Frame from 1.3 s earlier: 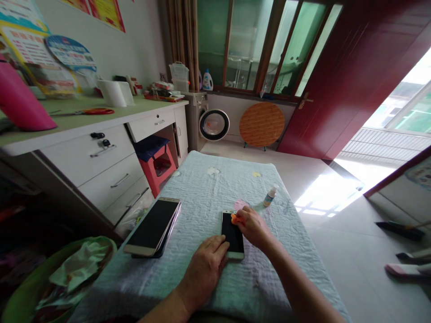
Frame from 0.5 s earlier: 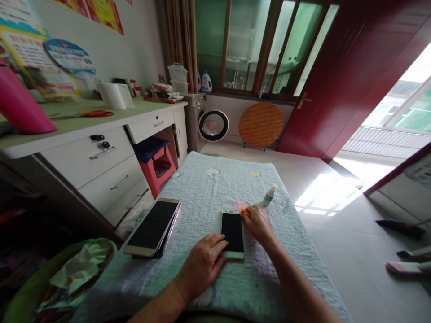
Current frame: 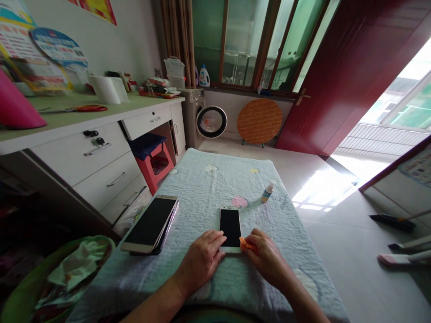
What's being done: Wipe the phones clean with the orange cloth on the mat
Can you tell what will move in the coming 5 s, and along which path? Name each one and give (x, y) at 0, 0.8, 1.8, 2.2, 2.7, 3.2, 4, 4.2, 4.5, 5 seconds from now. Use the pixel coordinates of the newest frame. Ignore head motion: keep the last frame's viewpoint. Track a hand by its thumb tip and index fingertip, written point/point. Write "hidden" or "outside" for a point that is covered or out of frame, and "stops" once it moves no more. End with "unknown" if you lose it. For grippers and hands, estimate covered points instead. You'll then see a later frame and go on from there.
orange cloth: (244, 243) (221, 259) (226, 259) (225, 258) (240, 257) (238, 228) (225, 204) (236, 205) (236, 204) (231, 204)
left hand: (220, 252)/(229, 240) (219, 250)/(229, 243) (219, 249)/(230, 243) (218, 249)/(229, 243) (214, 248)/(228, 240) (221, 251)/(229, 241) (220, 251)/(230, 240) (220, 251)/(229, 240) (220, 251)/(231, 240) (232, 258)/(231, 237)
right hand: (244, 243)/(247, 255) (221, 256)/(219, 259) (228, 257)/(226, 260) (227, 256)/(225, 260) (242, 254)/(240, 259) (240, 230)/(240, 234) (227, 203)/(225, 207) (238, 206)/(236, 209) (237, 203)/(235, 208) (232, 202)/(232, 207)

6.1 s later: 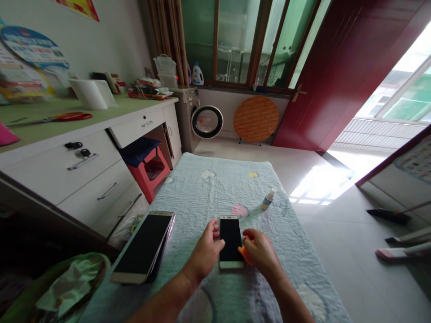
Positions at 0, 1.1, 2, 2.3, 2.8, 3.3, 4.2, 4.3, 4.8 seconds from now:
orange cloth: (244, 252) hidden hidden hidden (267, 214) (262, 208) (240, 227) (239, 223) (237, 210)
white smartphone: (230, 241) (241, 224) (285, 225) (284, 225) (283, 230) stops
gold smartphone: (143, 246) (143, 246) (143, 246) (143, 246) (143, 246) (146, 245) (176, 212) (179, 205) (183, 201)
stack of dark phones: (158, 259) (158, 259) (158, 259) (158, 259) (158, 259) (160, 255) (180, 225) (185, 218) (189, 201)
left hand: (220, 242)/(218, 221) (238, 223)/(238, 219) (235, 246)/(232, 237) (204, 245)/(204, 230) (140, 276)/(136, 233) (139, 268)/(135, 236) (174, 234)/(172, 206) (176, 227)/(174, 200) (188, 210)/(171, 192)
right hand: (246, 241)/(240, 237) (232, 237)/(243, 232) (278, 231)/(290, 232) (276, 229)/(291, 230) (264, 201)/(270, 194) (261, 195)/(263, 195) (234, 212)/(234, 215) (236, 208)/(235, 212) (240, 217)/(237, 202)

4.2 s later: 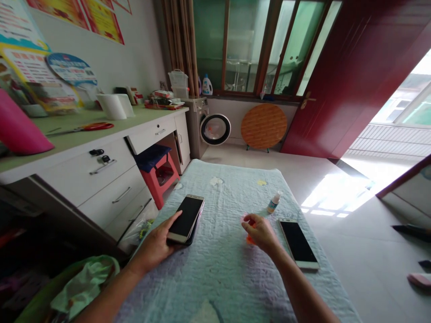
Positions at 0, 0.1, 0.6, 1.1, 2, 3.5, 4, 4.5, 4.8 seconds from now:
orange cloth: (250, 238) (249, 233) (246, 219) (245, 221) (252, 213) (247, 214) (247, 215) (246, 213) (248, 227)
gold smartphone: (186, 218) (189, 211) (194, 207) (197, 202) (231, 227) (234, 222) stops
stack of dark phones: (191, 232) (194, 227) (188, 213) stops
left hand: (183, 241)/(182, 212) (186, 234)/(184, 206) (197, 217)/(182, 198) (198, 212)/(185, 192) (227, 252)/(226, 216) (233, 246)/(229, 219) (224, 219)/(211, 201) (235, 248)/(228, 216) (238, 247)/(228, 216)
right hand: (244, 222)/(243, 224) (245, 217)/(244, 221) (250, 227)/(246, 210) (248, 225)/(244, 218) (252, 215)/(250, 208) (250, 215)/(245, 212) (250, 218)/(245, 212) (250, 217)/(245, 209) (248, 227)/(245, 225)

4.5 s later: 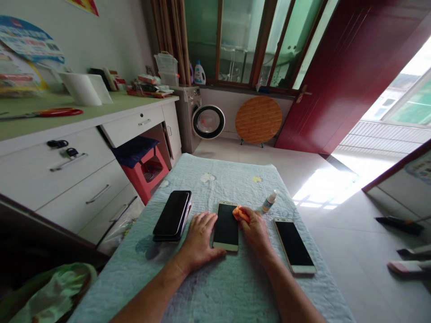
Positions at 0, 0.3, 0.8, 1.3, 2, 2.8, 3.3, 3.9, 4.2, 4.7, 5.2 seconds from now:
orange cloth: (240, 214) (241, 228) (241, 240) (246, 214) (239, 225) (241, 204) (241, 229) (235, 231) (231, 236) (233, 204) (229, 227)
right hand: (243, 218)/(238, 209) (241, 229)/(238, 226) (242, 239)/(241, 245) (248, 210)/(247, 208) (241, 227)/(239, 226) (242, 204)/(239, 203) (242, 230)/(238, 230) (240, 238)/(234, 239) (232, 241)/(229, 248) (235, 205)/(232, 209) (232, 230)/(230, 237)

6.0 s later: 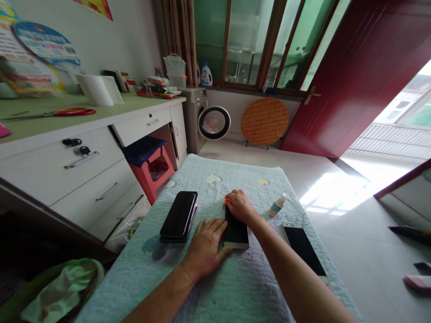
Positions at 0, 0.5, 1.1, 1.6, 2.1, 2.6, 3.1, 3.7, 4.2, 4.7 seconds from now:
orange cloth: (226, 202) hidden hidden (236, 200) (231, 236) (232, 205) (224, 206) (225, 206) (226, 206) (225, 223)
left hand: (234, 248)/(231, 224) (232, 247)/(232, 224) (234, 249)/(231, 223) (234, 249)/(230, 223) (236, 248)/(231, 227) (235, 248)/(232, 227) (234, 247)/(224, 215) (227, 243)/(216, 208) (236, 246)/(232, 228) (233, 244)/(223, 214)
right hand: (229, 201)/(226, 203) (235, 198)/(232, 201) (237, 200)/(236, 202) (238, 199)/(235, 198) (235, 241)/(231, 248) (236, 206)/(231, 210) (228, 205)/(224, 209) (225, 242)/(224, 244) (231, 205)/(225, 206) (224, 226)/(223, 227)

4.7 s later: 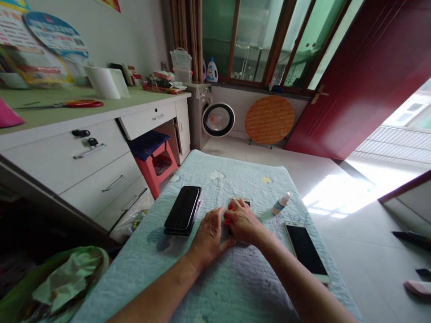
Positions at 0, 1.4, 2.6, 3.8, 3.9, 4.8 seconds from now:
orange cloth: (228, 219) (234, 237) (241, 244) (232, 244) (238, 245) (256, 260)
left hand: (235, 240)/(226, 209) (236, 240)/(240, 226) (228, 234)/(236, 221) (230, 234)/(236, 221) (229, 234)/(237, 221) (225, 243)/(237, 221)
right hand: (227, 222)/(226, 223) (233, 236)/(231, 240) (242, 245)/(240, 246) (233, 241)/(231, 243) (240, 242)/(238, 244) (254, 242)/(253, 244)

